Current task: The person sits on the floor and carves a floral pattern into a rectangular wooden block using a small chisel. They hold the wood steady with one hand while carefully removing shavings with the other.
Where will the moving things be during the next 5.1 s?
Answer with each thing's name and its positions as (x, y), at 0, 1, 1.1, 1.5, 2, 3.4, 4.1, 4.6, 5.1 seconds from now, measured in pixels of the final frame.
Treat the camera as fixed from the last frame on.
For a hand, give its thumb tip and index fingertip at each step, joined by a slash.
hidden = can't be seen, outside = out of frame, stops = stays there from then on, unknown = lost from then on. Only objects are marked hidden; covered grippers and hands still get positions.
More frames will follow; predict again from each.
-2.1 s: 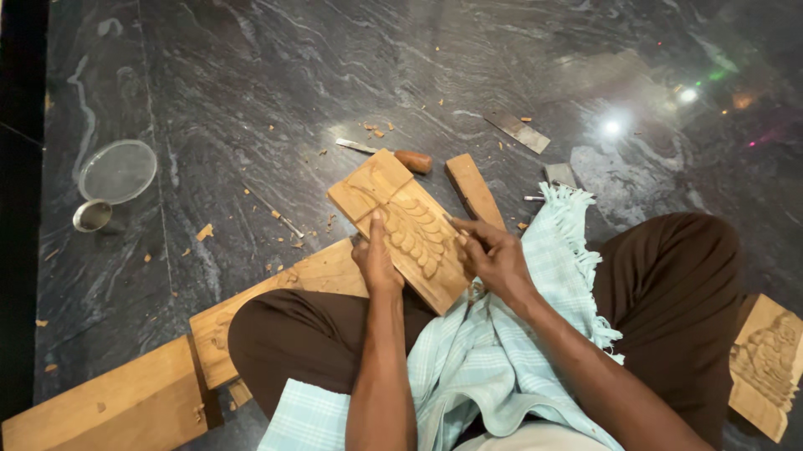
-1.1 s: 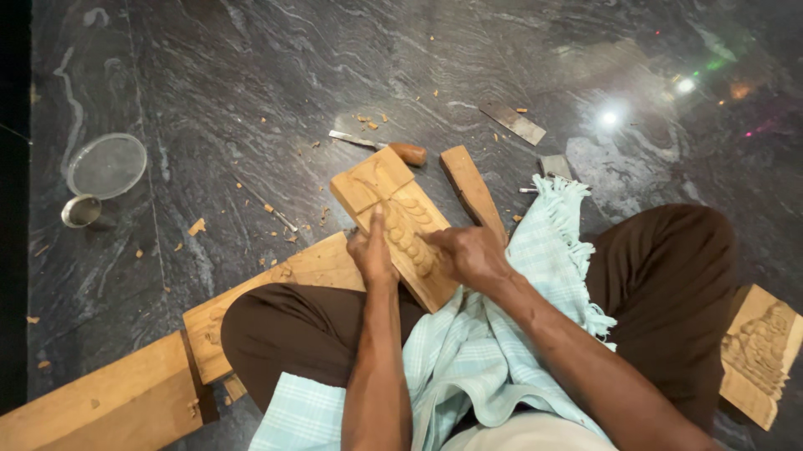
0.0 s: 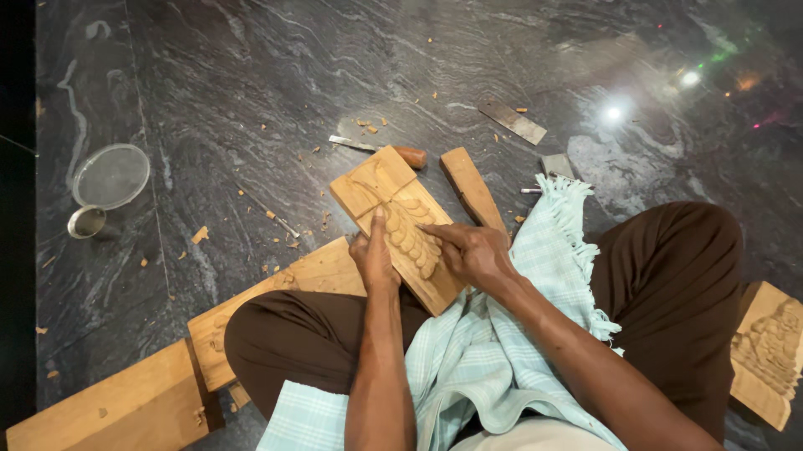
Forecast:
small chisel with brown wooden handle: (437, 233) (438, 252) (444, 239) (447, 225) (441, 228) (443, 230) (443, 234) (449, 242) (505, 223)
right hand: (444, 241)/(427, 226) (444, 260)/(425, 246) (452, 255)/(432, 240) (452, 232)/(435, 219) (450, 234)/(430, 220) (451, 234)/(434, 224) (452, 244)/(430, 230) (459, 249)/(442, 239) (506, 212)/(489, 196)

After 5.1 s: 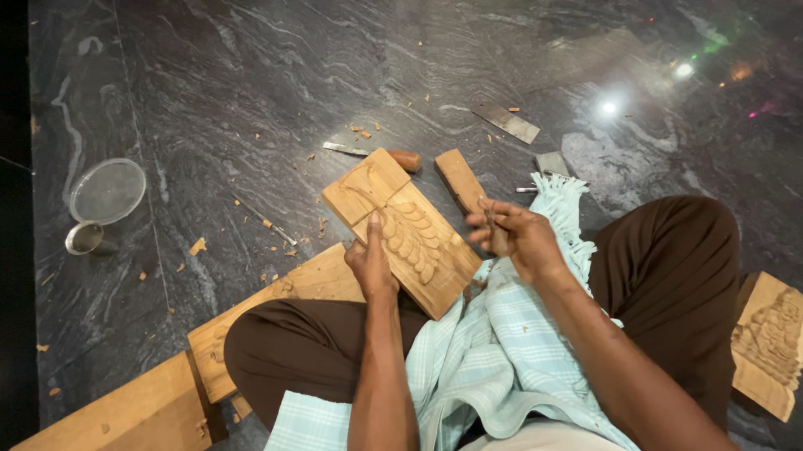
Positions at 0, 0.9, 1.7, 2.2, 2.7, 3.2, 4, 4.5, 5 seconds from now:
small chisel with brown wooden handle: (494, 228) (463, 210) (426, 196) (425, 193) (425, 196) (444, 201) (434, 197) (453, 205) (445, 205)
left hand: (373, 218)/(380, 215) (384, 217)/(387, 216) (386, 217)/(392, 216) stops
right hand: (495, 217)/(477, 201) (445, 221)/(439, 224) (419, 225)/(418, 220) (423, 220)/(423, 219) (423, 229)/(424, 227) (429, 220)/(429, 221) (425, 227)/(429, 226) (437, 223)/(436, 223) (430, 229)/(433, 231)

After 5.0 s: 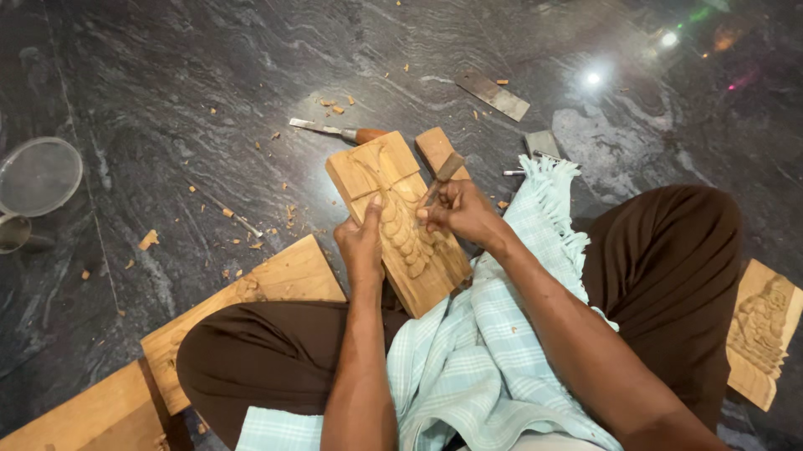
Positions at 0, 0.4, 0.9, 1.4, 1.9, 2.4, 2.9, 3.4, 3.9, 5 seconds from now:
small chisel with brown wooden handle: (437, 185) (435, 199) (438, 193) (443, 205) (445, 209) (458, 206) (471, 196) (450, 203) (442, 207) (436, 210)
left hand: (377, 200)/(381, 199) (377, 201)/(380, 198) (377, 200)/(382, 204) (375, 202)/(380, 201) (378, 200)/(381, 204) (368, 199)/(371, 197) (347, 199)/(355, 197) (365, 197)/(374, 202) stops
right hand: (421, 213)/(424, 214) (419, 222)/(419, 222) (422, 215)/(422, 214) (427, 219)/(426, 220) (428, 221)/(428, 224) (440, 214)/(437, 217) (456, 200)/(450, 205) (433, 220)/(430, 222) (424, 226)/(426, 223) (422, 225)/(426, 224)

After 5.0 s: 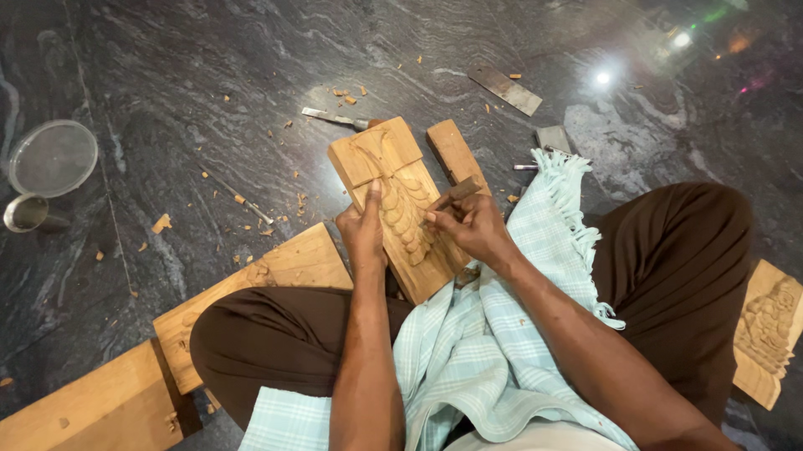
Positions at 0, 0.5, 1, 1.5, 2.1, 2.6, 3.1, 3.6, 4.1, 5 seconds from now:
small chisel with brown wooden handle: (445, 200) (442, 191) (446, 206) (457, 198) (455, 202) (455, 209) (462, 212) (463, 217) (474, 219) (466, 227)
right hand: (431, 215)/(435, 214) (426, 209)/(429, 214) (432, 221)/(432, 226) (442, 211)/(437, 211) (436, 214)/(437, 216) (436, 216)/(433, 221) (444, 216)/(438, 220) (441, 219)/(438, 223) (458, 218)/(450, 222) (446, 225)/(445, 230)

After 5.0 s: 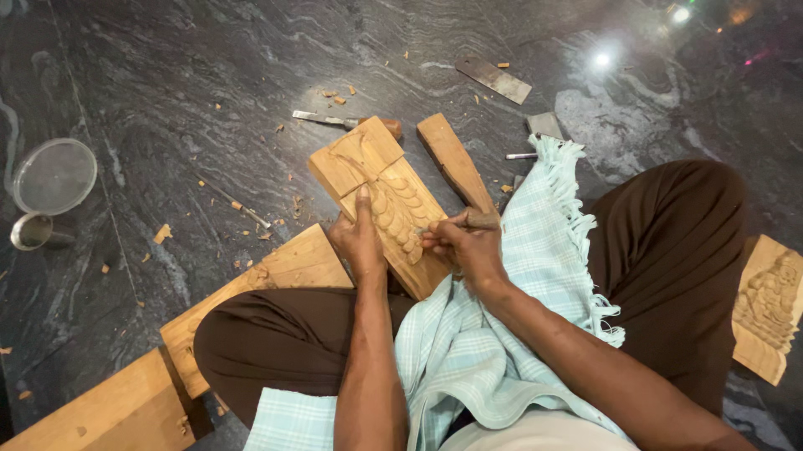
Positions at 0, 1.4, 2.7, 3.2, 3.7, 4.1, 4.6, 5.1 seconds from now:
wooden block with carved leaf pattern: (385, 207) (368, 205) (369, 202) (366, 195) (376, 201) (391, 215) (396, 219) (397, 218)
small chisel with brown wooden handle: (459, 224) (439, 213) (437, 216) (444, 212) (461, 214) (468, 252) (422, 253) (422, 255)
left hand: (362, 190)/(366, 190) (340, 190)/(345, 192) (343, 188)/(350, 189) (343, 189)/(347, 188) (347, 188)/(352, 187) (365, 186)/(368, 192) (372, 189)/(376, 209) (374, 190)/(375, 207)
right hand: (439, 223)/(438, 228) (425, 210)/(423, 217) (424, 212)/(418, 217) (421, 212)/(418, 213) (450, 211)/(448, 212) (471, 239)/(457, 227) (437, 266)/(421, 246) (438, 275)/(416, 252)

